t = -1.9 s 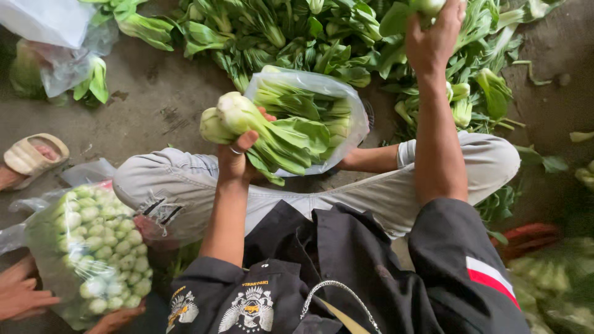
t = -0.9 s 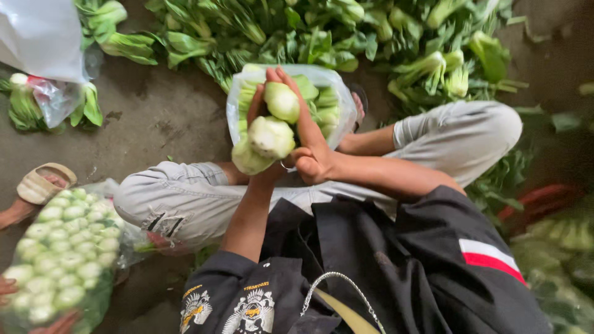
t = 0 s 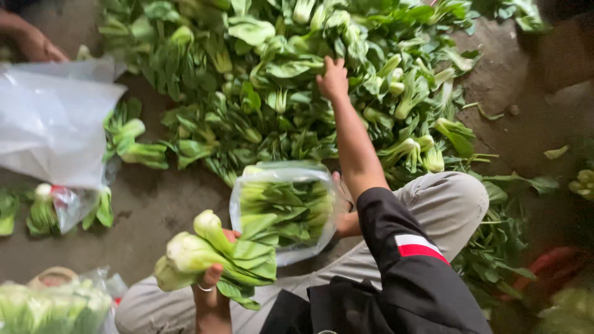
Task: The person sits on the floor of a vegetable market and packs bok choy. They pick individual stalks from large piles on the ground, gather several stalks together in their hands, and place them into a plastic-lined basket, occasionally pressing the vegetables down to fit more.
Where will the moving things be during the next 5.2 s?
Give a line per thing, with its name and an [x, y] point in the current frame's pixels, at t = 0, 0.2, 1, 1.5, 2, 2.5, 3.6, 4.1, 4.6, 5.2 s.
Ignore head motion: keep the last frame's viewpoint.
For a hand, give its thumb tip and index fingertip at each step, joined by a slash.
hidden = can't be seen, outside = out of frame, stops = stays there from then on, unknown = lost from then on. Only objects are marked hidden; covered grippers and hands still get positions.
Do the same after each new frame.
bunch of bok choy: [218, 258] [224, 239] [248, 213] [239, 253] [265, 197] [254, 229] [247, 236] [254, 243] [240, 260] [247, 254]
left hand: [216, 267]/[221, 233] [226, 250]/[234, 215] [253, 228]/[245, 192] [254, 281]/[239, 217] [277, 216]/[268, 191] [272, 249]/[248, 204] [257, 263]/[224, 216] [290, 252]/[240, 228] [273, 259]/[232, 231] [269, 265]/[252, 230]
right hand: [313, 73]/[322, 49] [313, 73]/[323, 52] [269, 167]/[274, 153] [281, 143]/[291, 118] [284, 165]/[275, 137] [275, 235]/[273, 158] [264, 236]/[265, 166] [281, 245]/[270, 174] [274, 278]/[258, 189] [293, 197]/[294, 161]

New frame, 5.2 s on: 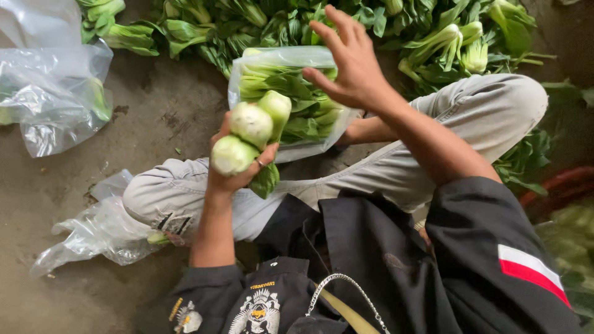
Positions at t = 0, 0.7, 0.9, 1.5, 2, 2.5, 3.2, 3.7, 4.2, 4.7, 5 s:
bunch of bok choy: [252, 135] [311, 91] [312, 88] [317, 86] [319, 89] [320, 94] [313, 100] [314, 99] [317, 99] [319, 93] [316, 98]
clear plastic bag of bok choy: [290, 102] [295, 94] [296, 92] [296, 93] [295, 96] [300, 95] [298, 98] [301, 99] [302, 100] [301, 96] [298, 95]
left hand: [277, 147]/[258, 109] [310, 84]/[324, 65] [311, 84]/[329, 64] [306, 99]/[336, 56] [325, 123]/[354, 84] [320, 115]/[353, 90] [336, 131]/[332, 120] [342, 134]/[345, 118] [343, 136]/[343, 119] [332, 106]/[349, 83] [327, 108]/[339, 85]
right hand: [306, 75]/[309, 27] [343, 58]/[350, 48] [354, 55]/[357, 52] [355, 55]/[361, 51] [359, 84]/[359, 78] [364, 96]/[368, 92] [363, 121]/[365, 125] [364, 124]/[360, 126] [363, 123]/[362, 126] [366, 86]/[368, 91] [366, 89]/[367, 91]

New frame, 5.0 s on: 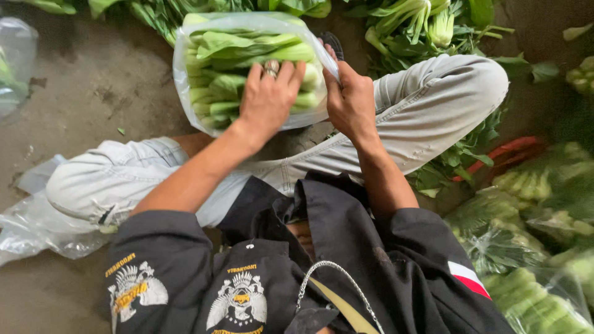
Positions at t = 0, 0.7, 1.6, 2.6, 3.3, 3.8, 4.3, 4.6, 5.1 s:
clear plastic bag of bok choy: [253, 72] [260, 62] [266, 60] [263, 67] stops
single bok choy stalk: hidden hidden hidden hidden hidden hidden outside outside [93, 34]
left hand: [286, 86]/[298, 60] [153, 30]/[142, 40] [227, 119]/[207, 120] [290, 61]/[282, 27] [303, 73]/[293, 33] [305, 83]/[298, 54] [292, 70]/[285, 34] [290, 41]/outside outside
right hand: [326, 68]/[328, 70] [324, 55]/[345, 23] [359, 75]/[359, 63] outside outside unknown

